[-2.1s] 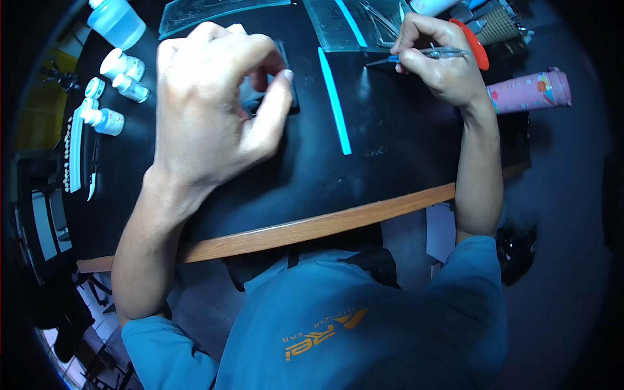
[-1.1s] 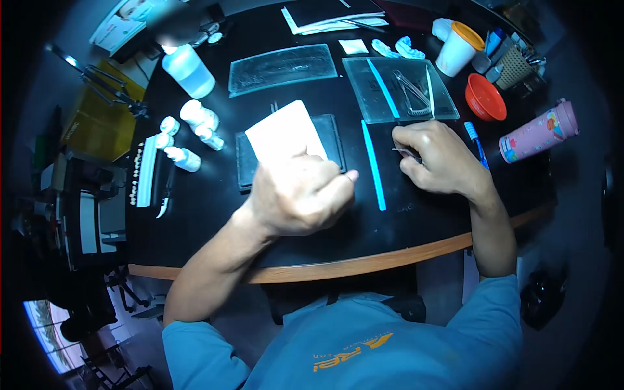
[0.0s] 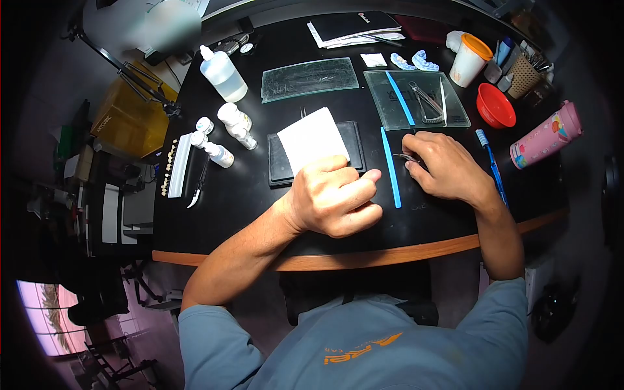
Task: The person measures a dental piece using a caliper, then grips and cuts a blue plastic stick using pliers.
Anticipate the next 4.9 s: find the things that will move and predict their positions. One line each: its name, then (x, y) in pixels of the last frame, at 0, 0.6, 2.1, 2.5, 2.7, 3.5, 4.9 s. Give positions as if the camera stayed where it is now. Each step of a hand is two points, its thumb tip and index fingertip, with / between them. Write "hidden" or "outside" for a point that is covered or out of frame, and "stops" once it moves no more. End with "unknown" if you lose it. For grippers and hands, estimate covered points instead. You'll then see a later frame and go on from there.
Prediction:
curved metal tweezers: (409, 159) (431, 171) stops
left hand: (363, 202)/(351, 205) (362, 191)/(348, 206) (382, 203)/(352, 229) (386, 200)/(357, 228) (388, 200)/(359, 228) (386, 202)/(357, 227) (390, 194)/(432, 158)
right hand: (413, 163)/(413, 152) (430, 371)/(404, 362) (380, 287)/(381, 276) (383, 285)/(385, 276) (396, 278)/(396, 275) (397, 277)/(396, 273) outside

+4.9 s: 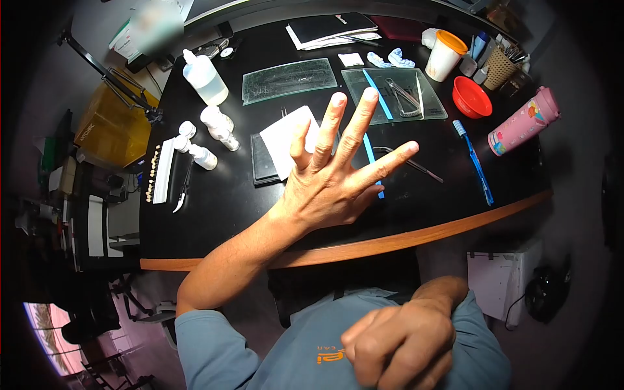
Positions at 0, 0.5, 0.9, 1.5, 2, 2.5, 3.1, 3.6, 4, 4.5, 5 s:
metal dental caliper: (404, 97) (404, 97) (404, 97) (404, 97) (404, 97) (404, 97) (404, 97) (404, 97) (404, 97) (413, 95) (358, 131)
left hand: (372, 185)/(411, 146) (371, 196)/(409, 186) (327, 277)/(320, 261) (336, 233)/(329, 219) (337, 253)/(333, 238) (355, 357)/(341, 284) (300, 115)/(311, 95) (286, 127)/(290, 114) (280, 124)/(284, 114) (278, 122)/(282, 112) (331, 159)/(321, 102)
right hand: outside outside/(392, 386) (376, 261)/(377, 237) (357, 222)/(358, 215) (349, 258)/(343, 241) (369, 357)/(341, 296) (428, 71)/(425, 71) (413, 100)/(417, 99) (410, 101)/(414, 102) (416, 90)/(416, 97) (375, 122)/(365, 131)

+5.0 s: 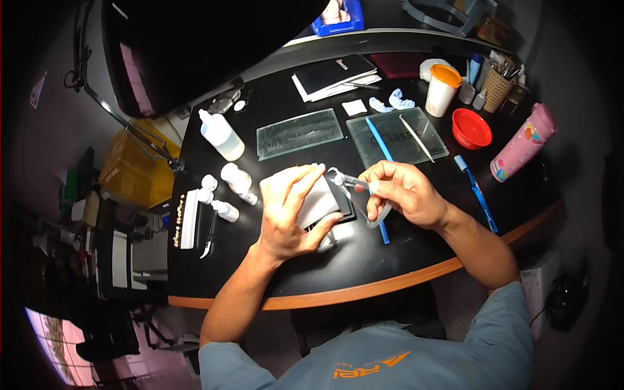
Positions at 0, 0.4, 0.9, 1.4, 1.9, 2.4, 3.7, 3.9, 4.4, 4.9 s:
metal dental caliper: (359, 189) (351, 212) (347, 198) (348, 208) stops
left hand: (336, 215)/(323, 169) (344, 225)/(337, 199) (334, 215)/(326, 193) (339, 219)/(330, 200) (339, 216)/(328, 199) (338, 217)/(328, 202) (337, 220)/(326, 202) (339, 219)/(326, 200) stops
right hand: (372, 180)/(365, 188) (362, 196)/(357, 204) (356, 224)/(356, 177) (362, 218)/(363, 205) (360, 219)/(361, 205) (360, 220)/(359, 207) (358, 223)/(360, 208) stops

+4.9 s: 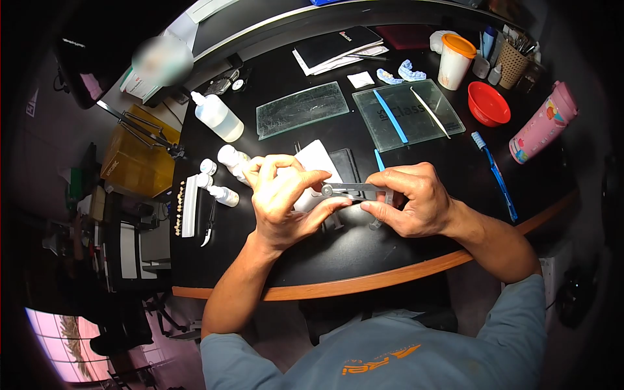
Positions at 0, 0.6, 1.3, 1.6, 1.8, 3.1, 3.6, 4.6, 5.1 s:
metal dental caliper: (353, 191) (357, 183) (357, 187) (358, 186) (359, 188) (368, 206) (385, 146) (385, 152) (381, 157)
left hand: (343, 200)/(327, 178) (344, 199)/(329, 182) (343, 203)/(329, 185) (344, 203)/(329, 184) (343, 202)/(329, 186) (342, 205)/(349, 195) outside outside outside
right hand: (367, 210)/(368, 189) (371, 206)/(359, 162) (369, 210)/(367, 169) (370, 207)/(368, 170) (370, 204)/(369, 178) (374, 215)/(365, 187) (394, 164)/(386, 145) (391, 165)/(385, 149) (387, 173)/(381, 156)

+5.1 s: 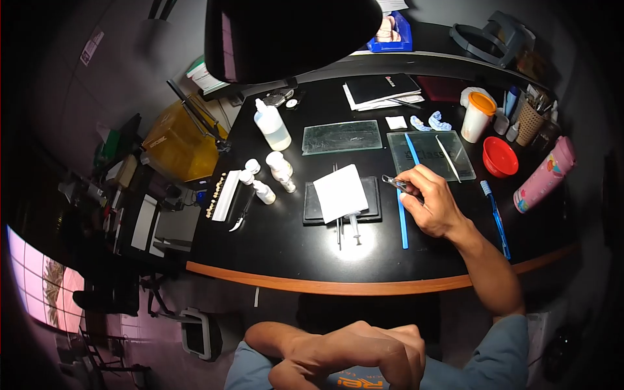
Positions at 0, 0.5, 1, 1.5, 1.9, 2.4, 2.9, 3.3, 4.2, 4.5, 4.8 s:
metal dental caliper: (401, 185) (401, 182) (418, 173) (419, 190) (406, 200) (408, 193) (409, 194) (409, 185) (426, 180) (412, 190) (409, 193)
blue plastic stick: (403, 215) (403, 215) (403, 215) (403, 215) (403, 215) (406, 208) (408, 205) (404, 195) (368, 186) (366, 187) (370, 195)
left hand: outside outside (378, 334)/(376, 318) (359, 196)/(344, 208) (352, 188)/(340, 202) (360, 195)/(347, 206) (362, 198)/(349, 208) (364, 201)/(358, 203) (358, 191)/(362, 189) (359, 190)/(362, 190) (362, 197)/(364, 197)
right hand: (403, 198)/(400, 185) (405, 194)/(403, 180) (416, 178)/(420, 173) (425, 209)/(427, 196) (403, 219)/(413, 200) (415, 213)/(419, 195) (418, 208)/(420, 193) (412, 199)/(416, 185) (404, 182)/(417, 180) (394, 189)/(405, 192) (390, 194)/(405, 199)

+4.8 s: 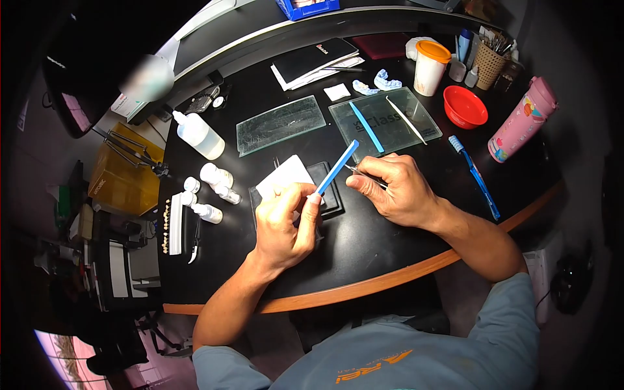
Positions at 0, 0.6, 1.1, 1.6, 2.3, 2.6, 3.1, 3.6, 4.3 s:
metal dental caliper: (369, 176) (365, 183) (347, 203) (351, 200) (351, 195) (364, 209) (360, 211) (358, 210) (360, 202)
blue plastic stick: (321, 190) (327, 196) (320, 214) (329, 219) (332, 224) (324, 220) (312, 211) (314, 224) (310, 210)
left hand: (312, 195)/(314, 195) (322, 203)/(325, 202) (321, 215)/(319, 224) (331, 218)/(330, 220) (330, 220)/(333, 223) (317, 208)/(330, 193) (327, 215)/(323, 201) (326, 218)/(325, 214) (309, 212)/(315, 201)
right hand: (345, 184)/(366, 184) (344, 192)/(363, 190) (346, 213)/(357, 214) (347, 207)/(367, 219) (348, 195)/(360, 222) (349, 189)/(353, 223) (345, 197)/(351, 225) (345, 220)/(356, 234) (349, 207)/(354, 219)

